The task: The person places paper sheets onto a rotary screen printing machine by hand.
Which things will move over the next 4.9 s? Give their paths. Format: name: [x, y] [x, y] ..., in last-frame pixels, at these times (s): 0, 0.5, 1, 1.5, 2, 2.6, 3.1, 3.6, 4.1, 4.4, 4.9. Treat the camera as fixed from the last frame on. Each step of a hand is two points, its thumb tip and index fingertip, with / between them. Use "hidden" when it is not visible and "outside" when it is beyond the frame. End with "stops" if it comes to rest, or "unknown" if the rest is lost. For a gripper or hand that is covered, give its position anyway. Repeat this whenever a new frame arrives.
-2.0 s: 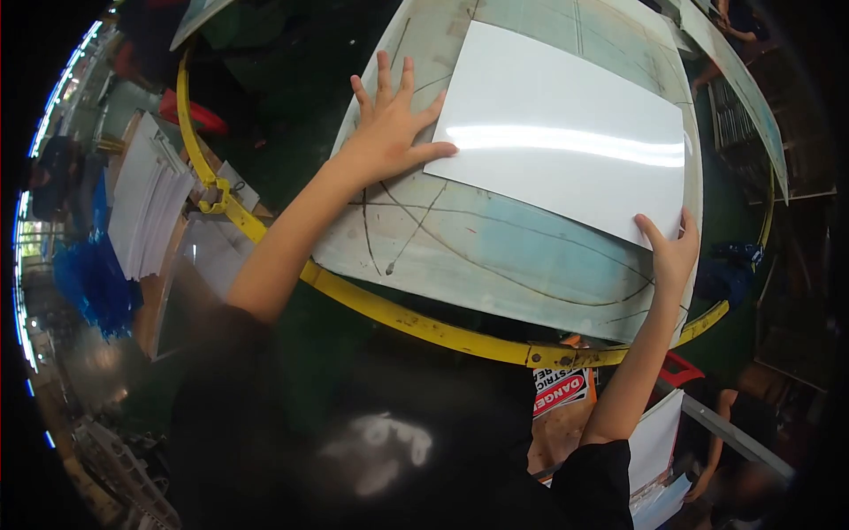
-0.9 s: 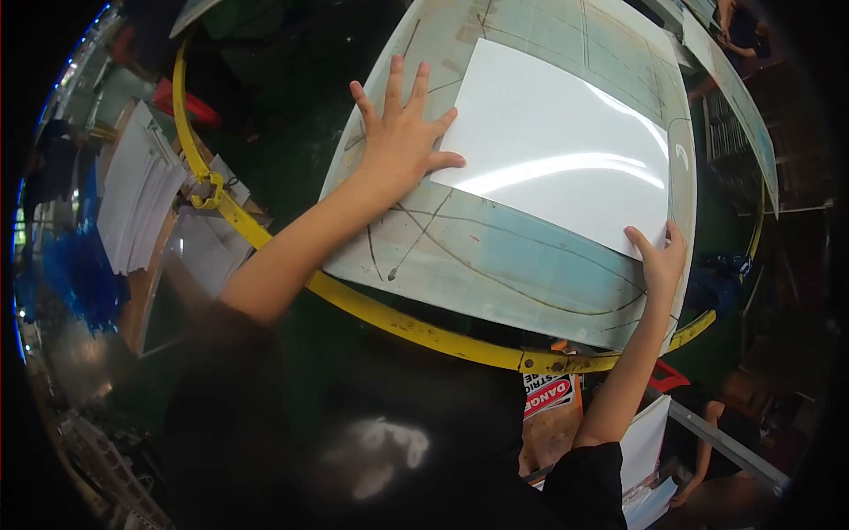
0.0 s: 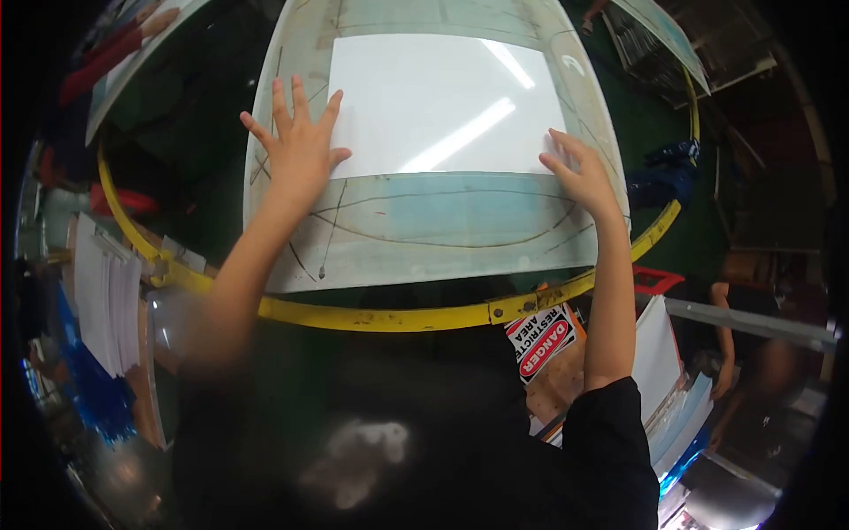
glossy white sheet: [444, 103] [478, 137] [478, 137] [478, 137] [478, 137] hidden hidden hidden hidden hidden hidden
glossy white sheet: [655, 358] [651, 367] [653, 381] [706, 447] [724, 432] [598, 190] [421, 76] [355, 89] [311, 98] [290, 109] [275, 111]
left hand: [344, 146]/[337, 99] [423, 355]/[410, 356] [499, 421]/[497, 421] [565, 469]/[576, 460] [575, 478]/[608, 446] [455, 345]/[471, 274] [339, 152]/[337, 111] [335, 169]/[320, 134] stops
right hand: [543, 161]/[550, 133] [593, 396]/[617, 354] [622, 397]/[637, 372] [663, 471]/[673, 472] [593, 468]/[610, 472] [661, 237]/[684, 215] [589, 160]/[639, 131] [536, 151]/[591, 108] [534, 148]/[585, 104] [533, 149]/[581, 108] [531, 148]/[578, 108]

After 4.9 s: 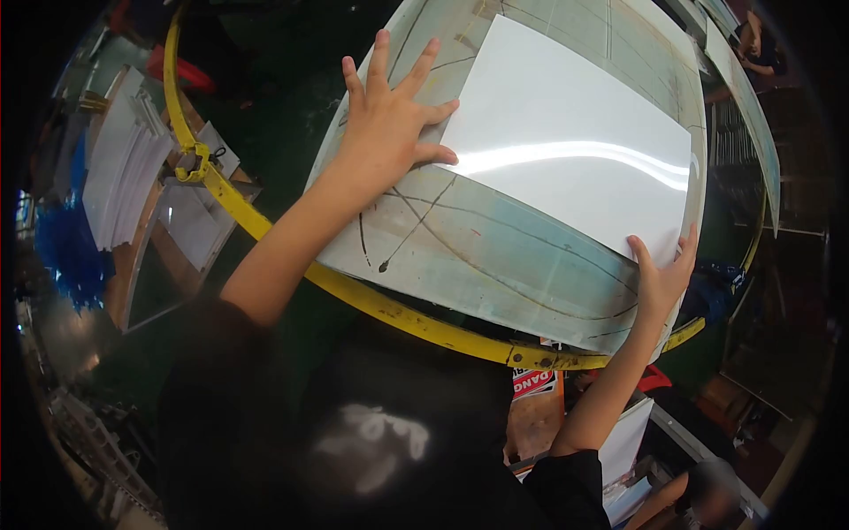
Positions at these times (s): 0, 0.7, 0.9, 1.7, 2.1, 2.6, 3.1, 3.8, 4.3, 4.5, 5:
glossy white sheet: [573, 143] [630, 166] [647, 188] hidden hidden hidden hidden hidden hidden hidden hidden
glossy white sheet: hidden [624, 450] [624, 450] [619, 475] [619, 494] outside [673, 499] [703, 382] [626, 194] [610, 153] [583, 131]
left hand: [449, 159]/[455, 110] [448, 155]/[458, 107] [448, 155]/[465, 106] [525, 437]/[564, 448] [530, 485]/[580, 484] outside [557, 528]/[565, 515] [551, 483]/[596, 436] [500, 177]/[489, 134] [478, 148]/[470, 116] [454, 151]/[451, 107]
right hand: [636, 236]/[693, 224] [630, 242]/[663, 226] [629, 244]/[652, 226] [562, 464]/[594, 437] [583, 492]/[604, 486] outside [559, 494]/[601, 501] [647, 436]/[685, 424] [659, 279]/[714, 290] [644, 247]/[705, 260] [635, 228]/[695, 237]

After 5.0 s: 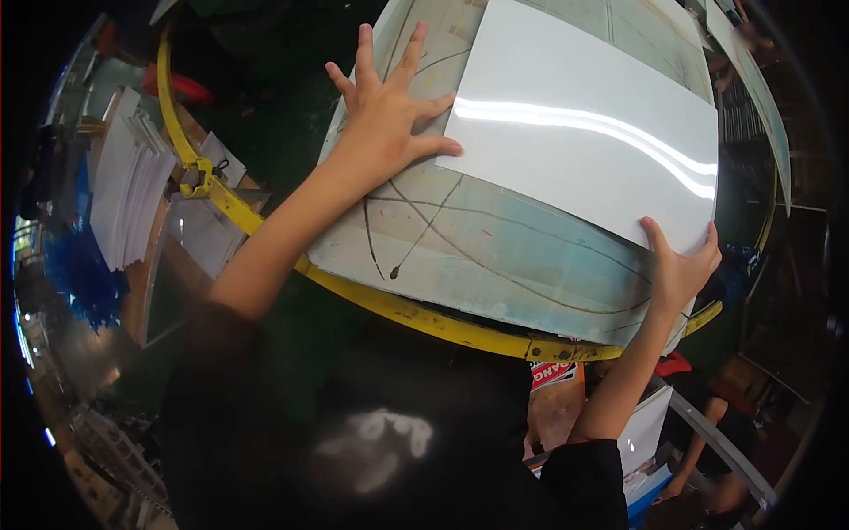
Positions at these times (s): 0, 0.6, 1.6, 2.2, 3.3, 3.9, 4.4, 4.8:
glossy white sheet: [590, 122] [575, 123] [603, 137] [644, 191] [644, 191] [644, 191] hidden hidden
glossy white sheet: hidden hidden [633, 438] [633, 438] [679, 522] [736, 320] [655, 147] [613, 128]
left hand: [457, 149]/[450, 103] [455, 154]/[455, 112] [455, 153]/[459, 109] [481, 346]/[519, 343] outside [591, 461]/[627, 391] [521, 174]/[512, 73] [470, 155]/[459, 77]

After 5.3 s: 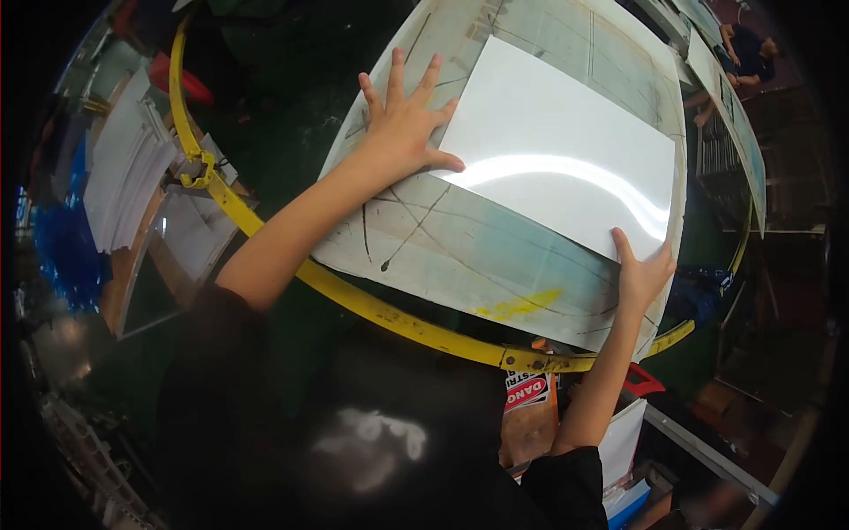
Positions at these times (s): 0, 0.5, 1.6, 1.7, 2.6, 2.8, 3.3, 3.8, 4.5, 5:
glossy white sheet: [564, 148] [560, 151] [676, 356] [676, 356] [676, 356] [676, 356] [676, 356] [676, 356] hidden hidden
glossy white sheet: hidden hidden [611, 470] [611, 468] [618, 486] [621, 490] outside [678, 529] [633, 180] [572, 149]
left hand: [460, 168]/[455, 108] [456, 166]/[454, 115] [491, 494]/[513, 489] [496, 512]/[517, 506] [492, 504]/[509, 500] [495, 505]/[513, 500] outside outside/[577, 525] [492, 162]/[507, 92] [445, 156]/[457, 106]
right hand: [618, 229]/[660, 236] [613, 231]/[659, 233] [557, 458]/[595, 444] [561, 462]/[595, 448] [572, 469]/[589, 456] [586, 479]/[603, 473] outside outside [665, 280]/[701, 280] [626, 247]/[669, 248]

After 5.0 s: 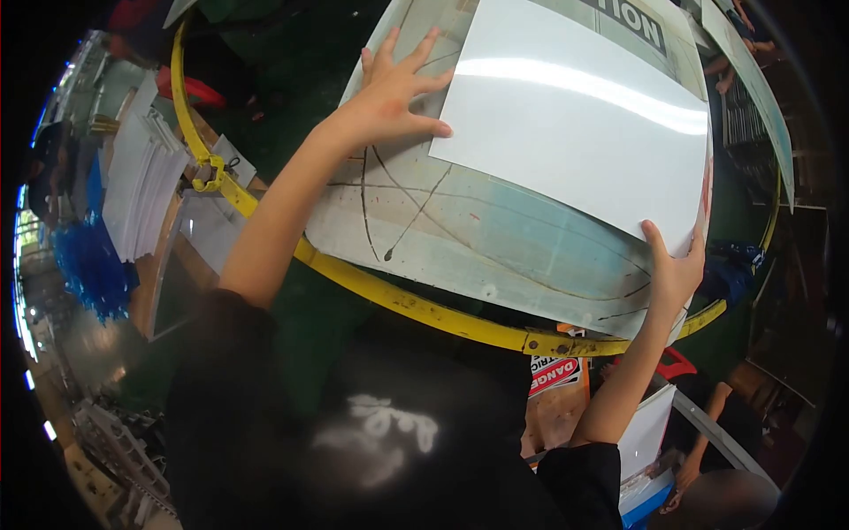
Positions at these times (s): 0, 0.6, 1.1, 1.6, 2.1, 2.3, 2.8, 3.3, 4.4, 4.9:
glossy white sheet: [577, 117] [573, 120] [564, 122] [566, 122] [580, 128] [603, 148] [627, 186] [627, 186] [627, 186] hidden
glossy white sheet: hidden hidden hidden hidden [643, 446] [643, 446] [639, 454] [649, 497] [700, 420] [648, 185]
left hand: [444, 136]/[452, 82] [443, 138]/[448, 83] [439, 137]/[449, 87] [439, 134]/[449, 86] [437, 133]/[451, 85] [446, 125]/[473, 90] [479, 381]/[502, 378] [528, 473]/[545, 468] [522, 519]/[588, 480] [471, 234]/[486, 136]
right hand: [649, 224]/[696, 225] [643, 222]/[689, 227] [636, 220]/[680, 222] [638, 218]/[680, 220] [636, 225]/[648, 210] [647, 278]/[664, 250] [585, 456]/[618, 424] [610, 515]/[629, 511] [648, 509]/[679, 479] [700, 305]/[720, 303]

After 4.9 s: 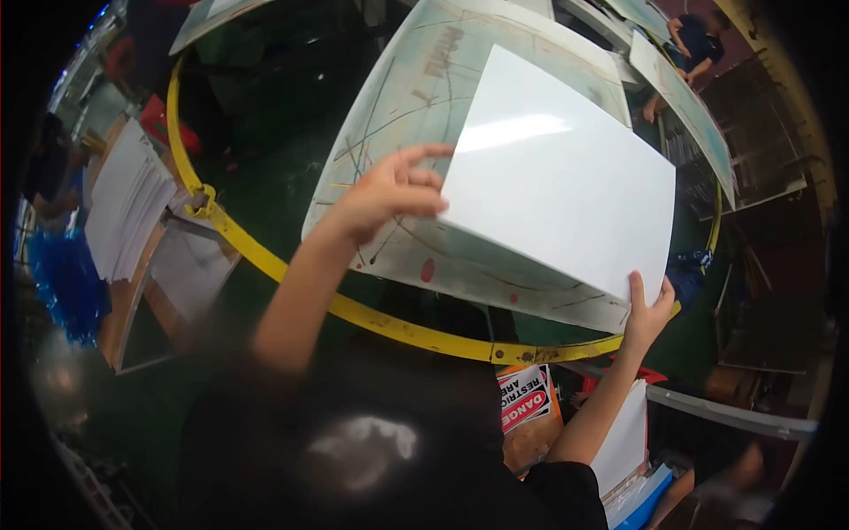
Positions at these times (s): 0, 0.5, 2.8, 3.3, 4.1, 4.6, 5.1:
glossy white sheet: [564, 179] [524, 151] [503, 160] stops
glossy white sheet: hidden hidden hidden hidden [666, 425] [596, 372] [563, 199]
left hand: [445, 205]/[450, 155] [415, 185]/[414, 145] unknown
right hand: [635, 272]/[656, 272] [587, 214]/[625, 221] unknown

